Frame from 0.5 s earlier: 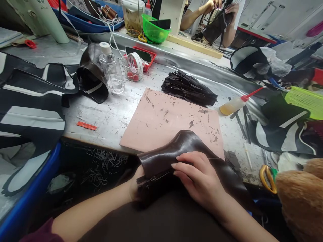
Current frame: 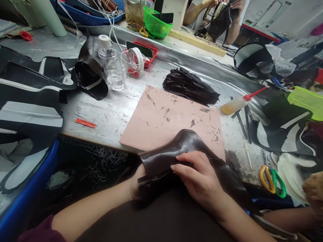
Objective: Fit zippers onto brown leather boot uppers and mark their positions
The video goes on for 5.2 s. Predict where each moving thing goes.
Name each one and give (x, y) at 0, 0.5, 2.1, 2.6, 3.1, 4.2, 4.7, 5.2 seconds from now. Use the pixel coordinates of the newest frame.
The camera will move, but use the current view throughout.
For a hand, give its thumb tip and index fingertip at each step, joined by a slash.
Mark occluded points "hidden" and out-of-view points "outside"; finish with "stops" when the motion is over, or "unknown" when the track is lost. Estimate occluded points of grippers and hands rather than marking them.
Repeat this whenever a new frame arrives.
brown leather boot upper: (187, 160) (187, 160) hidden hidden (199, 159) (194, 164) stops
white marking pen: (248, 157) (248, 157) hidden (266, 130) (237, 184) (225, 189) (227, 195) (226, 196)
right hand: (183, 167)/(174, 171) (176, 165)/(181, 162) (254, 132)/(248, 131) (264, 132)/(264, 132) (220, 181)/(213, 179) (205, 182)/(197, 180) (204, 186)/(197, 190) (204, 186)/(198, 190)

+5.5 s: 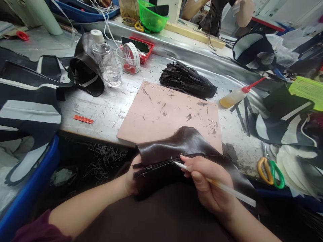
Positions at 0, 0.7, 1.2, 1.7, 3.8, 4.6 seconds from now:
white marking pen: (213, 182) (222, 177) (220, 177) (224, 178) (205, 159) (200, 158)
left hand: (161, 150)/(170, 163) (164, 150)/(177, 157) (163, 153)/(174, 148) (158, 157)/(163, 155) unknown
right hand: (193, 175)/(186, 174) (199, 169)/(193, 168) (198, 168)/(191, 168) (201, 170)/(194, 172) (189, 161)/(189, 153) (188, 163)/(186, 153)

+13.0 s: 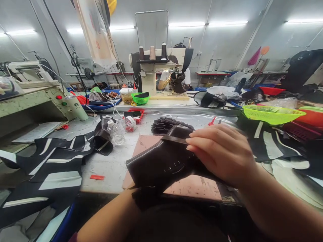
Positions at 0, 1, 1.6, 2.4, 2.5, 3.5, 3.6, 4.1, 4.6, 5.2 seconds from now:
brown leather boot upper: (167, 161) (180, 102) stops
dark brown zipper: hidden hidden hidden hidden hidden hidden hidden (173, 132) (190, 117) (177, 178)
right hand: (194, 144)/(192, 142) (182, 93)/(183, 93) (173, 133)/(171, 132) (170, 132)/(170, 129) (171, 131)/(171, 129) (170, 131)/(169, 128) (170, 131)/(170, 128) (169, 130)/(168, 126) (195, 125)/(193, 121) (187, 185)/(177, 179)

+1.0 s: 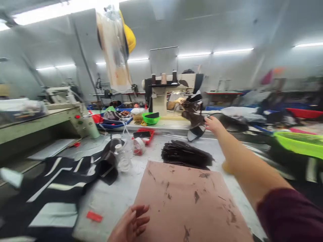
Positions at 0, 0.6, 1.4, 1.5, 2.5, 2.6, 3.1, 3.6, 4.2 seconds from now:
dark brown zipper: hidden hidden hidden hidden hidden hidden (188, 158) (214, 149) (199, 235)
left hand: (134, 209)/(142, 206) (168, 184)/(170, 180) (187, 169)/(186, 170) (186, 168)/(185, 168) (191, 169)/(188, 164) (191, 169)/(188, 164) (194, 171)/(189, 165) (198, 172)/(195, 170) (193, 238)/(195, 236)
right hand: (199, 117)/(200, 117) (190, 161)/(187, 160) (186, 159)/(185, 155) (186, 158)/(186, 155) (185, 158)/(184, 153) (186, 158)/(184, 153) (184, 156)/(183, 152) (224, 163)/(222, 158) outside

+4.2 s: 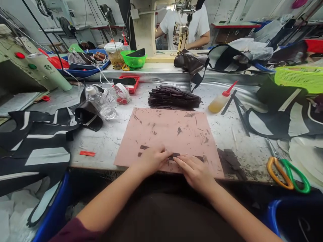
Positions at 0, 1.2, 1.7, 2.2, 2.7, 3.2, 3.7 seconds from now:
brown leather boot upper with buckle: (40, 160) (40, 160) (56, 130) (80, 84) (152, 106) (162, 111) (160, 113)
left hand: (167, 157)/(168, 156) (96, 155)/(92, 151) unknown

